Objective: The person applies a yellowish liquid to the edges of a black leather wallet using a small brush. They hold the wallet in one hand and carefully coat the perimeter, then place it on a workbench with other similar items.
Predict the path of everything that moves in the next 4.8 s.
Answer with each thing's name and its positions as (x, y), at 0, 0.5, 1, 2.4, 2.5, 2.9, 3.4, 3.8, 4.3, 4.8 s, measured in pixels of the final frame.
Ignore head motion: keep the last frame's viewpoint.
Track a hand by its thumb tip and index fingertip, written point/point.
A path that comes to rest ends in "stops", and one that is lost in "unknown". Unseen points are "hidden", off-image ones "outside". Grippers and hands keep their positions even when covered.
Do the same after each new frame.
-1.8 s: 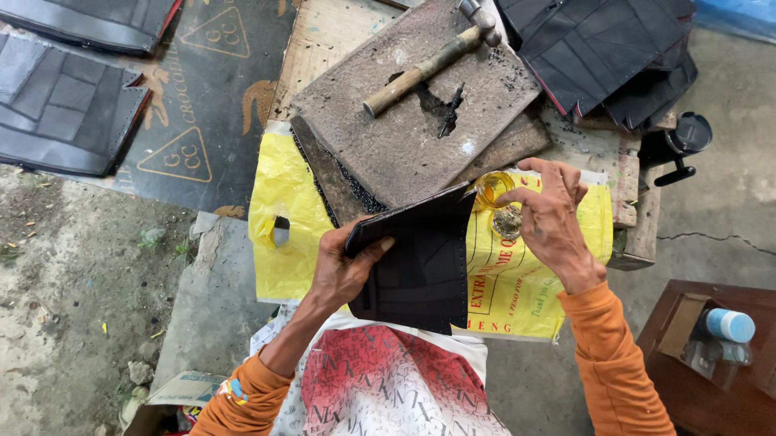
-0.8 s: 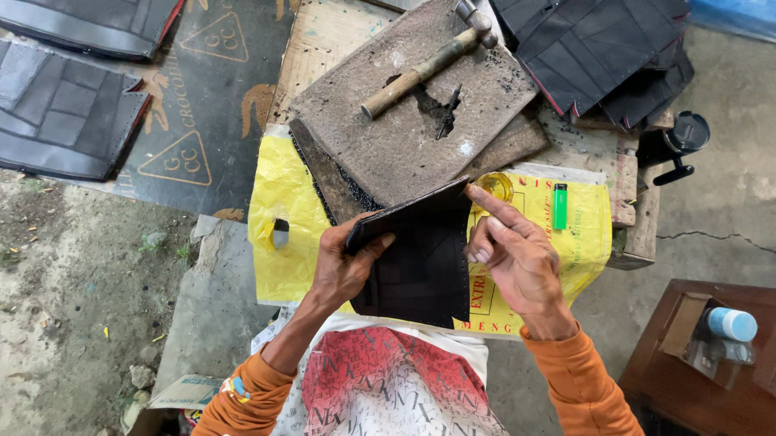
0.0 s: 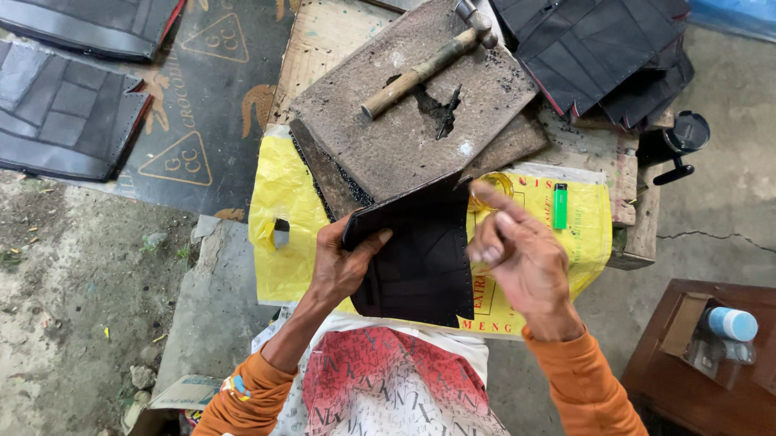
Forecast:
black leather wallet panel: (415, 253) (415, 254) (415, 254) (417, 254) (416, 251) (416, 249) (413, 247) (403, 251) (408, 286) (410, 288)
left hand: (388, 234)/(387, 222) (391, 238)/(390, 225) (391, 237)/(390, 224) (394, 239)/(395, 220) (393, 238)/(394, 218) (391, 236)/(391, 216) (392, 233)/(392, 213) (380, 231)/(379, 218) (379, 245)/(382, 238) (384, 241)/(384, 229)
right hand: (499, 218)/(475, 187) (505, 210)/(472, 186) (503, 207)/(467, 193) (504, 210)/(467, 197) (506, 209)/(466, 198) (486, 229)/(475, 174) (477, 246)/(462, 183) (519, 213)/(496, 198) (526, 207)/(501, 207) (512, 222)/(485, 203)

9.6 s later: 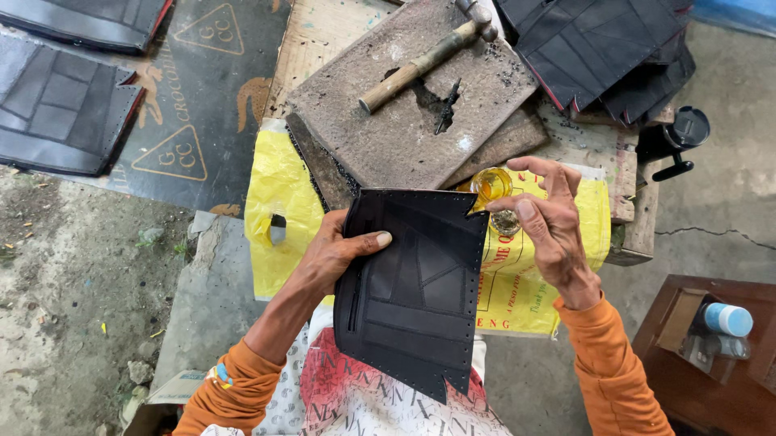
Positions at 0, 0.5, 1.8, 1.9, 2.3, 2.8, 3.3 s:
black leather wallet panel: (409, 285) (411, 277) (413, 256) (409, 258) (407, 265) (409, 255) (395, 260)
left hand: (386, 238)/(387, 228) (391, 241)/(396, 228) (394, 236)/(403, 212) (392, 239)/(401, 214) (378, 231)/(377, 225) (381, 256)/(368, 232) (371, 259)/(369, 239)
right hand: (519, 206)/(490, 206) (512, 216)/(489, 216) (520, 218)/(485, 192) (534, 211)/(504, 190) (487, 240)/(507, 191) (465, 237)/(514, 179) (519, 213)/(491, 190)

